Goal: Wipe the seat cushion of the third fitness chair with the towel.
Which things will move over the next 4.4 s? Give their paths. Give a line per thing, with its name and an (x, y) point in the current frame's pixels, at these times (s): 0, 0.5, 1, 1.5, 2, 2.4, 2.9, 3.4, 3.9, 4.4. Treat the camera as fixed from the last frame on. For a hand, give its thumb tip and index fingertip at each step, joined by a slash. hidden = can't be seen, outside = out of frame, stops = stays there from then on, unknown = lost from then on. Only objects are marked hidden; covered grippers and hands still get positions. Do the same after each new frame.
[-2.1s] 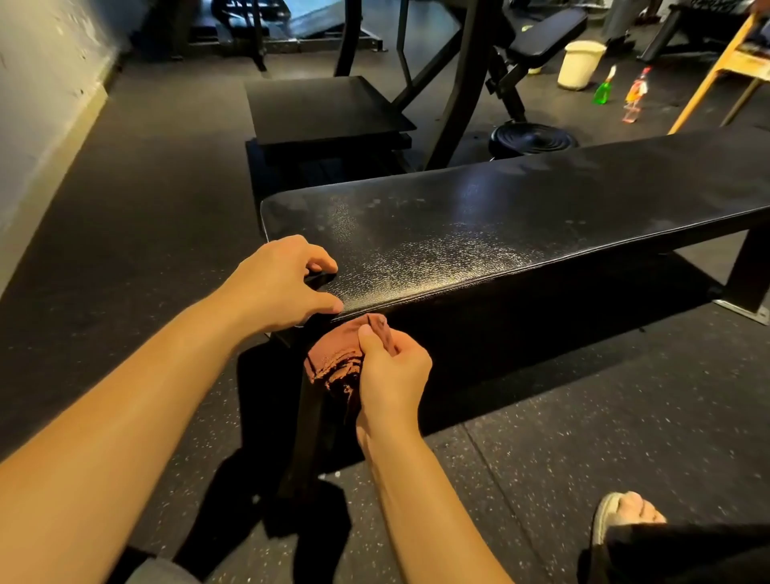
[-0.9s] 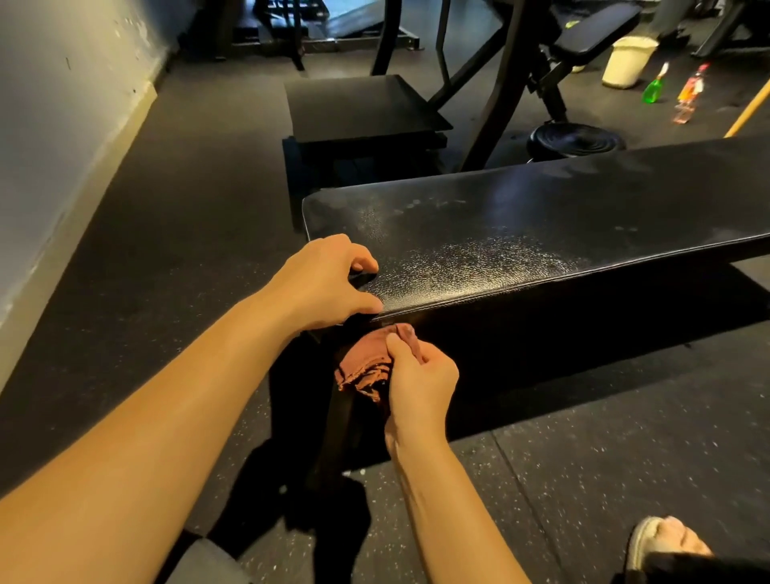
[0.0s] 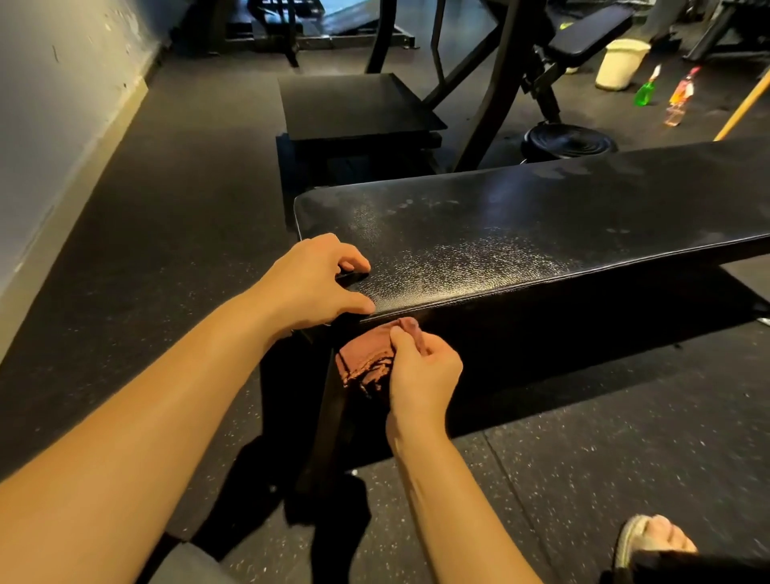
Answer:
reddish-brown towel: (371, 353) (353, 354) (355, 362) (337, 365) (480, 315) (511, 319) (568, 313) (399, 346) (418, 322) (498, 200)
left hand: (376, 304)/(372, 267) (376, 304)/(371, 266) (377, 304)/(371, 265) (378, 304)/(373, 268) (377, 304)/(372, 267) (377, 305)/(374, 268) (425, 312)/(416, 269) (388, 297)/(399, 270) (393, 290)/(395, 270) (508, 206)/(491, 176)
right hand: (394, 332)/(390, 334) (375, 335)/(370, 347) (376, 340)/(376, 351) (361, 343)/(362, 340) (480, 323)/(485, 317) (510, 329)/(518, 318) (565, 324)/(575, 320) (407, 354)/(411, 348) (433, 314)/(435, 304) (526, 198)/(495, 191)

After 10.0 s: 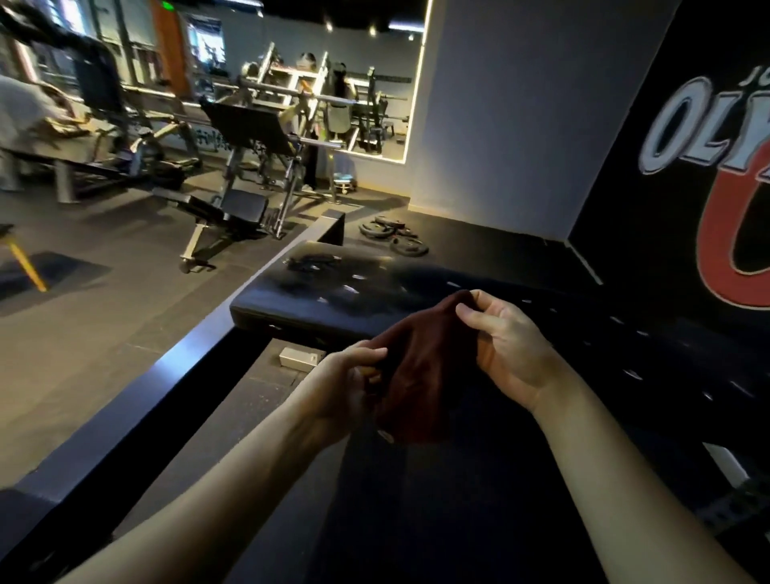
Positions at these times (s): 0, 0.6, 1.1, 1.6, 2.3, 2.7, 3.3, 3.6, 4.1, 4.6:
reddish-brown towel: (423, 371) (459, 282) (435, 286) (415, 257) (399, 270) (375, 279) (359, 280) (349, 276) (384, 262) (408, 269)
left hand: (390, 356)/(396, 348) (427, 274)/(424, 251) (412, 259)/(408, 265) (417, 253)/(417, 247) (394, 260)/(388, 273) (369, 278)/(375, 280) (363, 265)/(348, 277) (357, 277)/(340, 277) (326, 279)/(304, 276) (315, 283)/(303, 273)
right hand: (455, 307)/(443, 303) (488, 265)/(481, 238) (463, 264)/(449, 261) (420, 241)/(406, 250) (409, 252)/(404, 244) (380, 269)/(383, 267) (360, 268)/(359, 270) (349, 264)/(350, 266) (385, 260)/(385, 259) (408, 268)/(412, 270)

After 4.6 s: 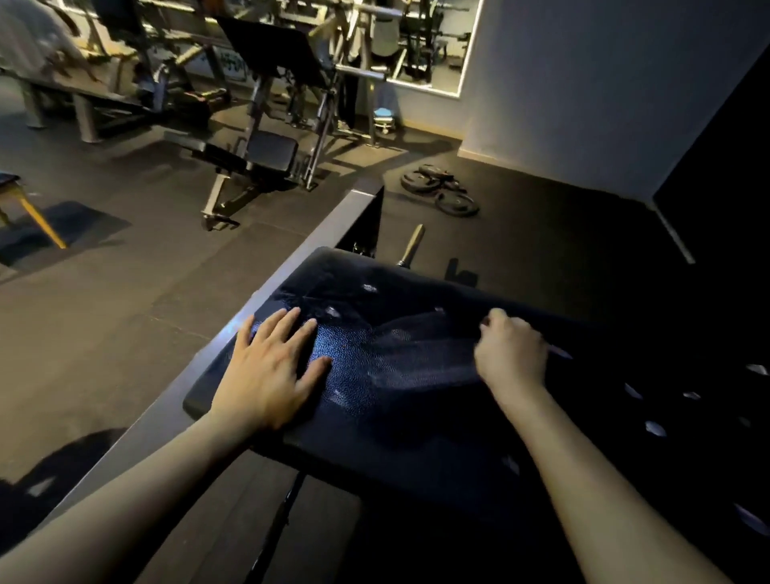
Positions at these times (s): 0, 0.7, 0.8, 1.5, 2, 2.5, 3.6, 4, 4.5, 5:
reddish-brown towel: (486, 328) (332, 369) (376, 391) (503, 362) (460, 348) (420, 370) (301, 291) (388, 323) (421, 335) (489, 316)
left hand: (327, 357)/(311, 325) (312, 351)/(310, 325) (312, 354)/(310, 329) (317, 359)/(311, 332) (317, 356)/(311, 334) (425, 345)/(420, 356) (302, 290)/(292, 288) (394, 328)/(395, 319) (417, 345)/(412, 342) (478, 325)/(478, 318)
right hand: (487, 328)/(492, 328) (340, 373)/(344, 371) (379, 392)/(379, 387) (505, 350)/(510, 354) (452, 343)/(457, 345) (445, 349)/(426, 344) (461, 362)/(464, 334) (466, 363)/(467, 335) (470, 359)/(478, 320) (487, 351)/(506, 297)

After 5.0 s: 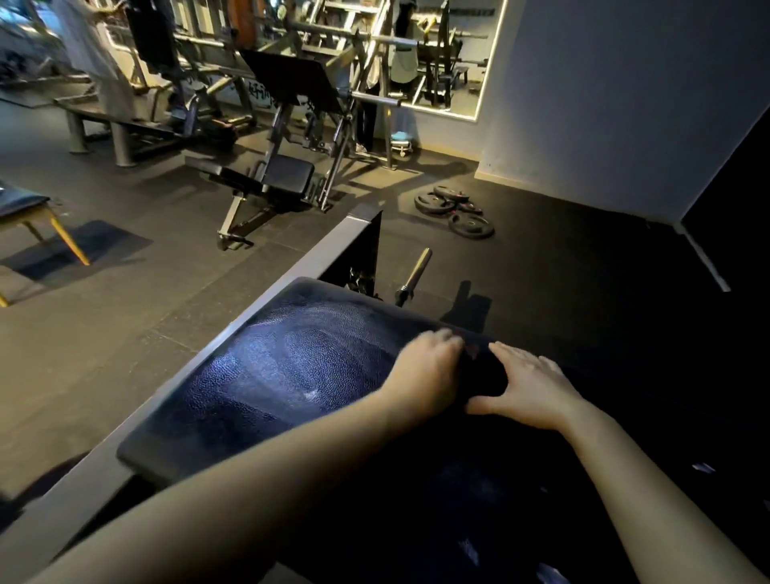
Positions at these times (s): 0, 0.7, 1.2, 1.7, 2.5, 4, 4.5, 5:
reddish-brown towel: (464, 359) (402, 379) (373, 419) (345, 489) (286, 405) (428, 457) (414, 433) (405, 371)
left hand: (452, 369)/(453, 360) (399, 393)/(394, 381) (377, 436)/(374, 423) (339, 499)/(343, 485) (291, 410)/(287, 401) (434, 457)/(425, 442) (424, 437)/(414, 416) (410, 372)/(403, 362)
right hand: (460, 398)/(489, 336) (468, 402)/(488, 337) (466, 398)/(488, 351) (444, 444)/(462, 402) (424, 481)/(444, 442) outside outside (585, 534)/(606, 430)

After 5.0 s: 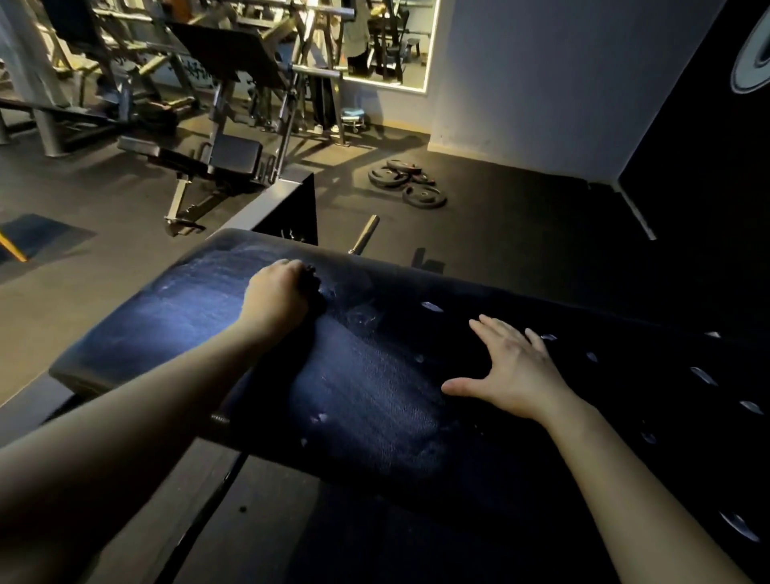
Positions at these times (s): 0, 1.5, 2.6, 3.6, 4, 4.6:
reddish-brown towel: (309, 285) (369, 252) (467, 353) (278, 366) (238, 399) (191, 340)
left hand: (313, 285)/(307, 279) (373, 248)/(366, 246) (467, 362)/(463, 352) (280, 355)/(264, 362) (236, 381)/(230, 385) (193, 337)/(181, 340)
right hand: (440, 381)/(470, 314) (463, 340)/(479, 291) (463, 343)/(478, 296) (443, 392)/(456, 352) (445, 429)/(452, 401) (448, 432)/(455, 405)

